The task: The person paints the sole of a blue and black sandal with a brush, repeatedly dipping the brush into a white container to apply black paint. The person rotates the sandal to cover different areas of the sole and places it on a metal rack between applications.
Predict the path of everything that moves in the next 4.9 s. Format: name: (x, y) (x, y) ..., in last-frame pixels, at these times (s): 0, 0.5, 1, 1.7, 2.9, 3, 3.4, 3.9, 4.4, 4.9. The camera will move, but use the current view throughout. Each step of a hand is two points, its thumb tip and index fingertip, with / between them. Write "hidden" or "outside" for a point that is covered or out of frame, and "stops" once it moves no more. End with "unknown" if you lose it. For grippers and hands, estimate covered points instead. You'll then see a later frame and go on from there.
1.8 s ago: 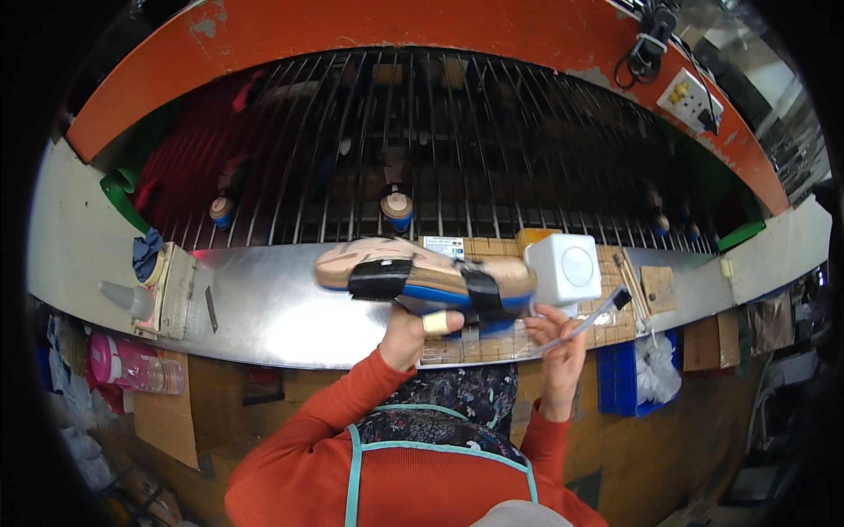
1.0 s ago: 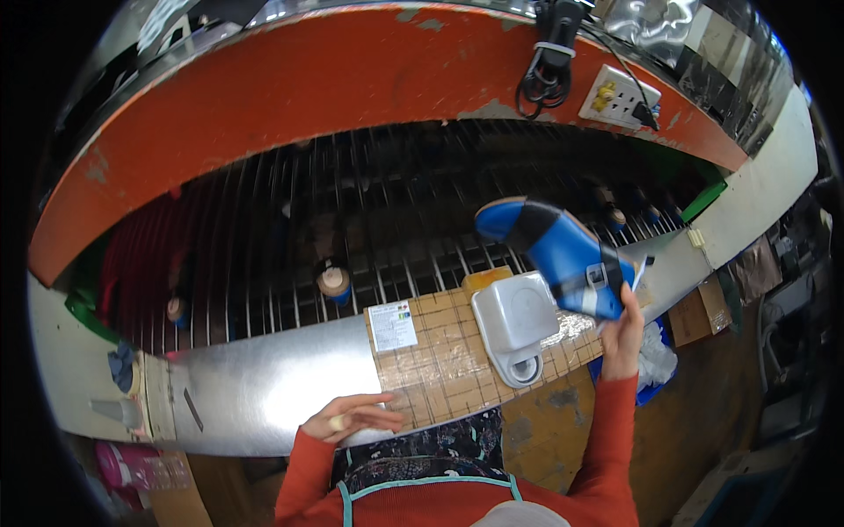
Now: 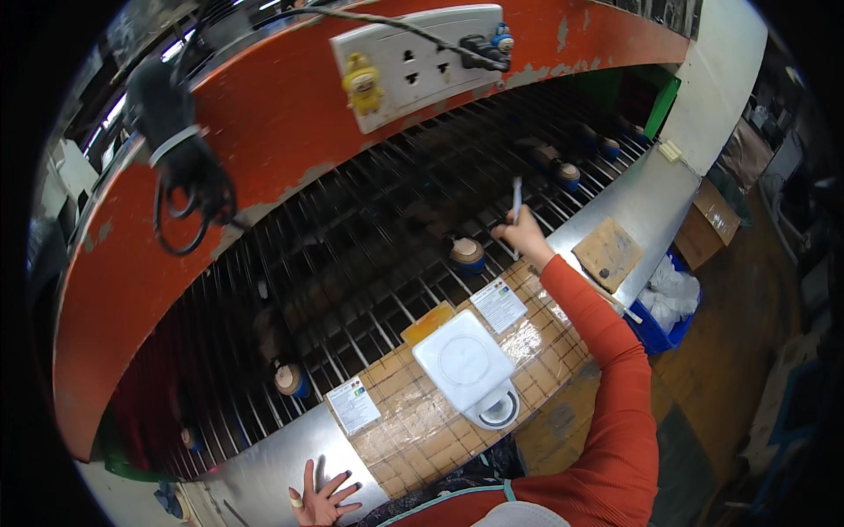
black-strap sandal on blue last: (603, 145) (603, 145) (603, 145) (590, 134) (447, 523) outside (336, 524) (336, 514) (348, 516) (382, 523)
black-strap sandal on blue last: (558, 167) (550, 164) (502, 141) hidden hidden hidden hidden hidden hidden hidden
white brush with black bristles: (517, 202) (584, 172) (523, 136) (597, 127) (578, 440) (556, 421) (523, 391) (532, 399) (519, 389) (519, 383)
left hand: (288, 486)/(308, 461) (274, 485)/(303, 463) (275, 497)/(290, 471) (279, 486)/(285, 481) outside/(451, 471) outside/(417, 478) outside/(284, 499) outside/(284, 491) outside/(297, 488) outside/(337, 485)
right hand: (496, 229)/(513, 215) (564, 164)/(568, 170) (502, 136)/(511, 140) (585, 154)/(600, 139) (547, 470)/(557, 445) (557, 430)/(556, 422) (534, 394)/(528, 389) (552, 399)/(549, 397) (535, 387)/(532, 387) (530, 384)/(529, 381)

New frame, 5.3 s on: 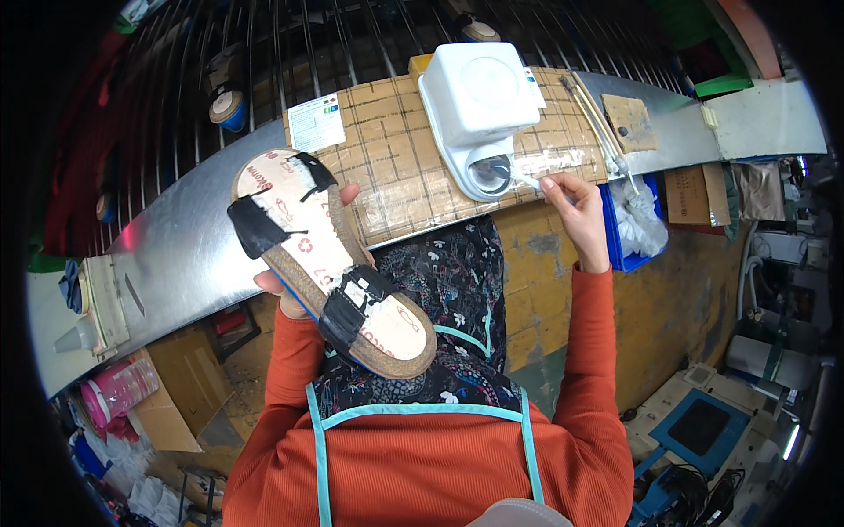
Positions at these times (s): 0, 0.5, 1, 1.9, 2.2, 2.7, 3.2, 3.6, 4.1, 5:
black-strap sandal on blue last: (330, 263) (351, 250) (189, 218) (379, 214) (400, 180) (385, 189) (378, 191) (385, 193) (384, 196) (376, 196)
white brush with black bristles: (535, 183) (551, 180) (524, 176) (531, 179) (520, 165) (443, 148) (453, 106) (472, 105) (467, 130) (463, 177)
left hand: (239, 287)/(301, 174) (267, 239)/(338, 174) (209, 303)/(170, 181) (395, 192)/(353, 148) (382, 148)/(362, 115) (376, 178)/(356, 144) (370, 181)/(353, 151) (381, 183)/(366, 147) (376, 175)/(371, 141) (367, 164)/(363, 131)
right hand: (542, 180)/(539, 184) (566, 188)/(564, 186) (541, 188)/(543, 185) (545, 191)/(549, 186) (532, 192)/(544, 172) (464, 174)/(467, 153) (474, 126)/(476, 104) (490, 126)/(497, 103) (490, 146)/(492, 121) (490, 187)/(489, 165)

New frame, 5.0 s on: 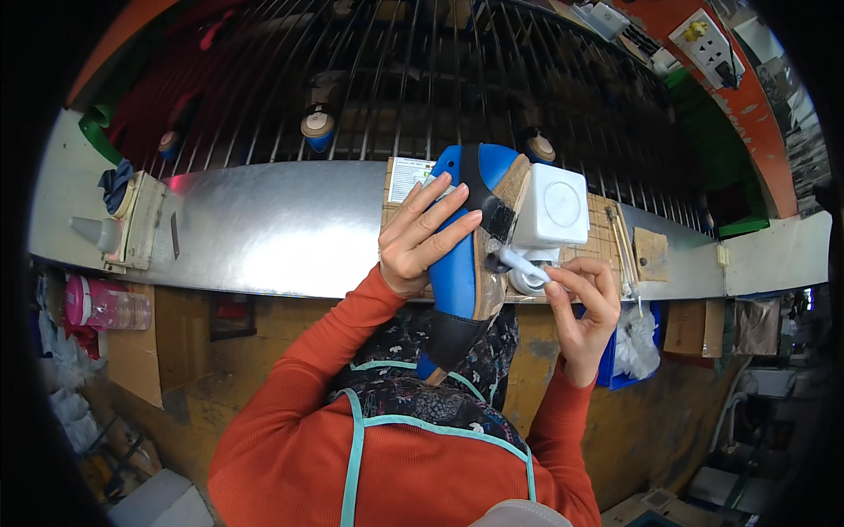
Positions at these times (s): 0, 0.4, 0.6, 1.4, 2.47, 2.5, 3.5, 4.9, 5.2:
black-strap sandal on blue last: (470, 261) (471, 258) (469, 256) (467, 254) (460, 246) (460, 246) (456, 233) (447, 210) (446, 204)
white brush with black bristles: (530, 269) (526, 262) (527, 260) (533, 259) (530, 251) (529, 252) (509, 296) (503, 276) (497, 282)
left hand: (468, 235)/(482, 213) (466, 238)/(481, 221) (462, 235)/(480, 222) (461, 234)/(478, 217) (454, 220)/(466, 206) (454, 220)/(466, 206) (450, 202)/(458, 180) (452, 186)/(421, 144) (438, 176)/(429, 143)
right hand: (546, 281)/(551, 266) (540, 291)/(551, 274) (539, 287)/(553, 270) (548, 276)/(558, 261) (552, 269)/(561, 253) (551, 269)/(559, 253) (516, 300)/(522, 287) (513, 292)/(517, 277) (503, 299)/(509, 282)

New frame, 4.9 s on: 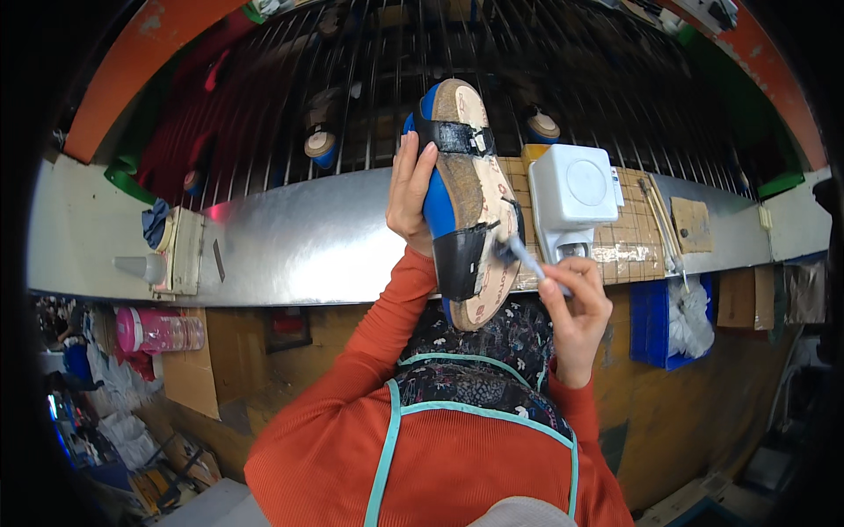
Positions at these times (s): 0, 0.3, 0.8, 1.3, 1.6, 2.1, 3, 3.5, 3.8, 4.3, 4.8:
black-strap sandal on blue last: (467, 204) (465, 199) (460, 194) (470, 188) (480, 185) (475, 189) (476, 181) (502, 180) (509, 184) (517, 207) (523, 237)
white brush with black bristles: (531, 263) (525, 269) (531, 230) (530, 261) (535, 268) (538, 273) (544, 250) (559, 222) (562, 204) (568, 200) (571, 223)
left hand: (469, 181)/(430, 145) (454, 172)/(438, 143) (449, 170)/(435, 142) (459, 165)/(441, 129) (467, 161)/(451, 121) (453, 174)/(444, 131) (451, 168)/(444, 127) (479, 176)/(475, 134) (486, 210)/(486, 159) (490, 277)/(495, 228) (491, 311)/(512, 264)
right hand: (542, 278)/(545, 263) (533, 286)/(537, 268) (545, 251)/(549, 235) (534, 270)/(539, 255) (542, 270)/(548, 254) (544, 291)/(548, 273) (546, 266)/(552, 250) (564, 240)/(569, 223) (567, 223)/(572, 205) (575, 213)/(577, 195) (577, 231)/(580, 214)

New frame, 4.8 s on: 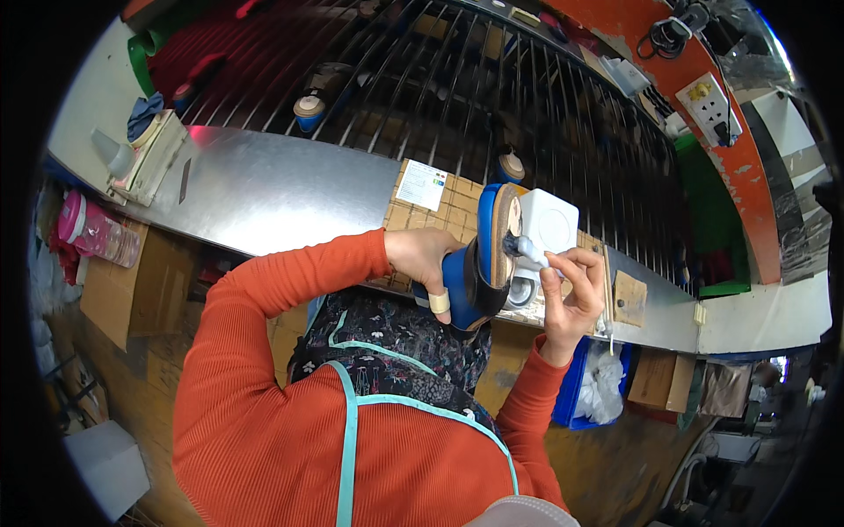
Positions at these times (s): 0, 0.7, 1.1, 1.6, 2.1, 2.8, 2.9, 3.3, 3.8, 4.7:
black-strap sandal on blue last: (484, 258) (481, 276) (479, 280) (471, 296) (468, 296) (464, 302) (461, 303) (419, 272) (354, 202) (459, 261)
white brush with black bristles: (538, 256) (538, 256) (534, 269) (524, 287) (527, 287) (510, 298) (515, 267) (512, 323) (530, 306) (505, 269)
left hand: (436, 316)/(464, 281) (435, 330)/(454, 293) (437, 341)/(466, 315) (431, 347)/(468, 325) (431, 346)/(464, 323) (426, 352)/(472, 324) (432, 350)/(484, 319) (407, 312)/(446, 273) (310, 145)/(409, 173) (444, 220)/(473, 240)
right hand: (540, 265)/(548, 250) (541, 269)/(550, 254) (534, 277)/(542, 266) (530, 292)/(541, 279) (544, 293)/(548, 279) (526, 292)/(525, 278) (530, 276)/(533, 264) (519, 327)/(526, 319) (536, 317)/(541, 313) (511, 288)/(525, 271)

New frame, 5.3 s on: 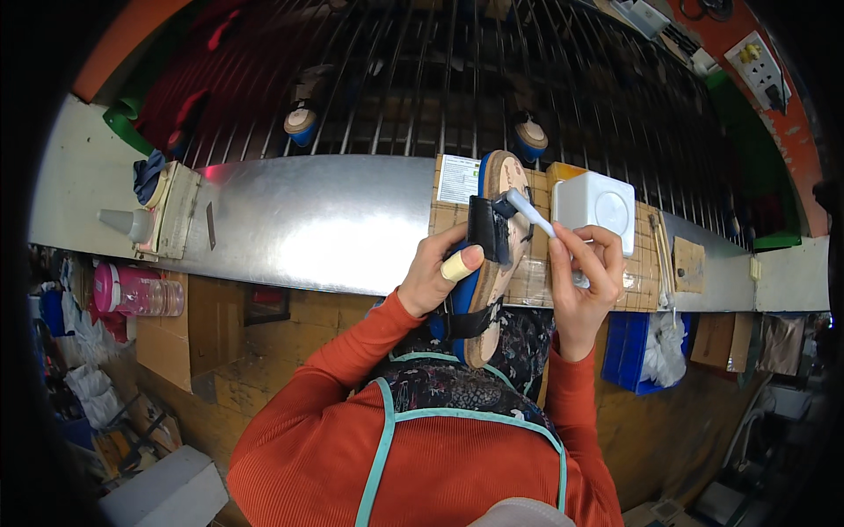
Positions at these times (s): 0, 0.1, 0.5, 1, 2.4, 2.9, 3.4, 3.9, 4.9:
black-strap sandal on blue last: (489, 257) (488, 257) (485, 260) (498, 264) (489, 245) (489, 229) (493, 231) (498, 242) (470, 232)
white brush with black bristles: (538, 220) (539, 214) (536, 231) (555, 240) (530, 261) (527, 277) (540, 265) (555, 250) (526, 281)
left hand: (478, 251)/(490, 239) (473, 250)/(486, 237) (468, 239)/(493, 242) (481, 205)/(517, 227) (471, 195)/(497, 217) (471, 178)/(499, 187) (474, 178)/(505, 193) (476, 192)/(510, 197) (464, 198)/(474, 196)
right hand: (551, 243)/(559, 225) (551, 238)/(558, 220) (547, 246)/(552, 230) (569, 254)/(574, 238) (541, 276)/(547, 260) (537, 289)/(543, 274) (550, 284)/(558, 268) (562, 273)/(566, 259) (541, 299)/(547, 285)

